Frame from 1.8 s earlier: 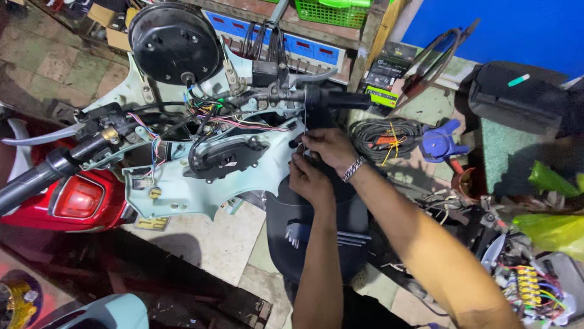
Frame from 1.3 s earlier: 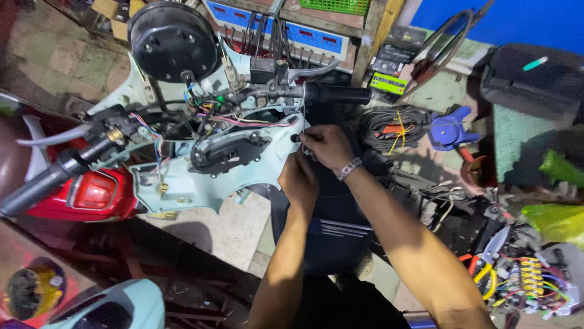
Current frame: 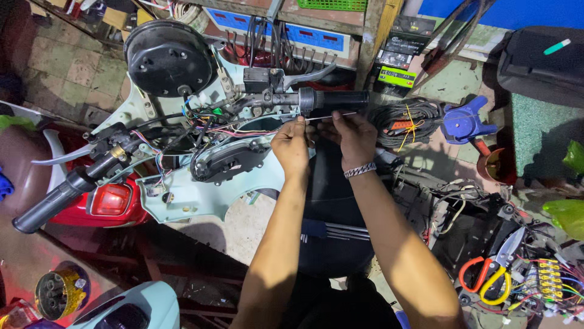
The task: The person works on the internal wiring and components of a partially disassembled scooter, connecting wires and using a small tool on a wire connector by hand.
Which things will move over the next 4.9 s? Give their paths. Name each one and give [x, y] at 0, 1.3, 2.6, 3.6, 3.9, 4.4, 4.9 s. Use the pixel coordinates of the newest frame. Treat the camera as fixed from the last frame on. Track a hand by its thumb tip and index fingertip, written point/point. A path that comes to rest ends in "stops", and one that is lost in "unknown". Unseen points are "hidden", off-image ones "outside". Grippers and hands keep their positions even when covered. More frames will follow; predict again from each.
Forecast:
thin metal hex key: [327, 116] hidden [305, 130] [303, 128] [304, 131] [304, 134] [319, 194]
left hand: [300, 117]/[308, 125] [309, 134]/[312, 125] [305, 163]/[304, 159] [302, 158]/[309, 163] [286, 153]/[306, 155] [308, 156]/[309, 159] [322, 233]/[323, 230]
right hand: [336, 114]/[335, 115] [282, 127]/[275, 118] [306, 129]/[304, 131] [304, 133]/[300, 131] [301, 133]/[306, 130] [304, 138]/[305, 142] [355, 208]/[355, 206]

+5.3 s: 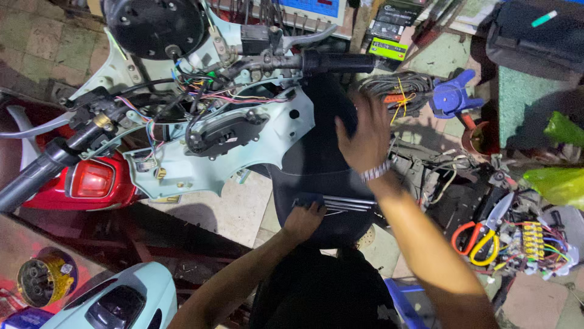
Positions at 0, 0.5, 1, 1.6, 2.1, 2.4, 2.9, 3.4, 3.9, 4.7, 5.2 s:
black throttle grip: [337, 62] [367, 50] [376, 56] [392, 67] [404, 74] stops
left hand: [318, 217]/[321, 208] [311, 211]/[312, 203] [312, 205]/[310, 196] [288, 162]/[289, 155] [266, 108]/[264, 97] [258, 36]/[265, 26] [251, 31]/[254, 24] [278, 11]/[281, 6] [268, 34]/[274, 32] [301, 21]/[297, 10] [321, 41]/[326, 30]
right hand: [339, 120]/[355, 94] [358, 68]/[356, 32] [372, 74]/[359, 37] [336, 62]/[345, 62] [318, 65]/[331, 63] [329, 60]/[329, 63] [315, 64]/[320, 64] [309, 64]/[314, 63] [303, 61]/[310, 62] [307, 62]/[315, 60] [317, 69]/[322, 66]

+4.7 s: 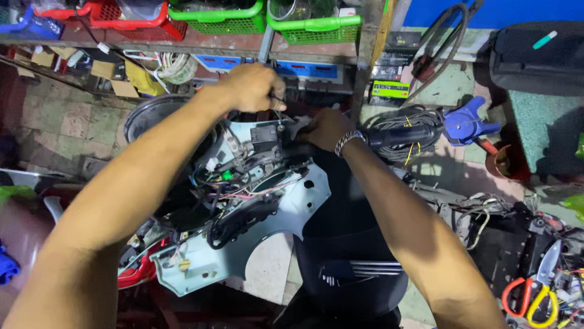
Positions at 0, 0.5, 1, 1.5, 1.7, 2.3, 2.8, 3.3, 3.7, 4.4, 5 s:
black throttle grip: [400, 136] [400, 136] [405, 141] [517, 327] outside outside outside outside outside outside outside
left hand: [285, 112]/[280, 102] [310, 120]/[313, 108] [374, 81]/[376, 55] outside/[523, 308] outside outside outside outside outside outside outside
right hand: [299, 142]/[308, 136] [312, 141]/[318, 135] [409, 99]/[408, 113] outside outside outside outside outside outside outside outside

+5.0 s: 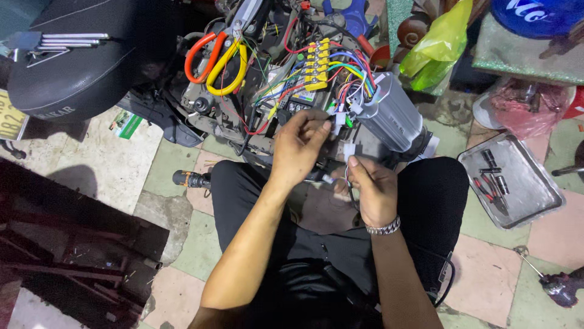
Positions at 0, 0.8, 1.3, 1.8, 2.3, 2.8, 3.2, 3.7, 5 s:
white controller wire connector: [339, 119] [346, 127] [344, 117] [351, 129] [350, 132] stops
left hand: [328, 126]/[324, 119] [339, 124]/[339, 118] [348, 121]/[342, 116] [339, 127]/[351, 119] [340, 132]/[351, 122] stops
right hand: [355, 161]/[344, 162] [354, 149]/[343, 148] [359, 152]/[349, 154] [363, 152]/[352, 154] [361, 154]/[351, 155] [360, 156]/[347, 155] [355, 157]/[343, 151] [364, 159]/[343, 152] [356, 164]/[342, 153]

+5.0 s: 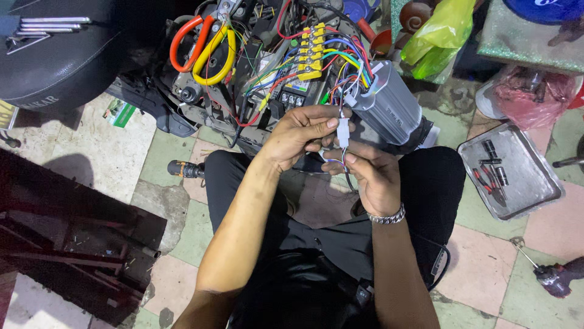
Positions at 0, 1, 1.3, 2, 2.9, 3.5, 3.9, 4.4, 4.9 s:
right hand: [351, 156]/[338, 145] [351, 157]/[335, 147] [351, 156]/[337, 147] [342, 158]/[328, 153] stops

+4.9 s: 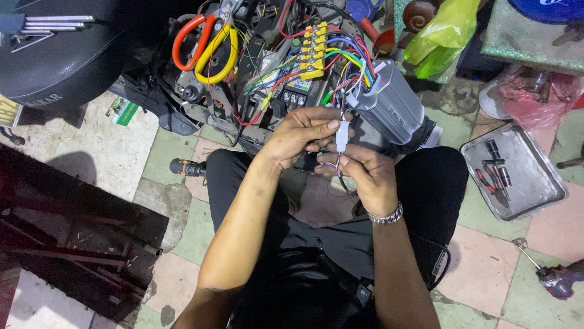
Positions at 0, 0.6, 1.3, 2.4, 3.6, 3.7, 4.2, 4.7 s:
black cable with white plugs: [341, 142] [341, 141] [340, 163] [261, 184] [260, 177] [256, 177] [268, 197] [277, 215]
white controller wire connector: [344, 126] [344, 128] [340, 103] stops
left hand: [335, 125]/[346, 117] [334, 126]/[347, 118] [331, 173]/[337, 152] [225, 181]/[224, 175] [208, 165]/[209, 163] [210, 166]/[212, 165] [265, 199]/[265, 202] [276, 215]/[268, 216]
right hand: [341, 157]/[328, 147] [341, 157]/[329, 148] [339, 169]/[335, 158] [269, 194]/[271, 190] [265, 186]/[264, 188] [263, 186]/[261, 185] [281, 209]/[277, 210] [288, 223]/[288, 214]

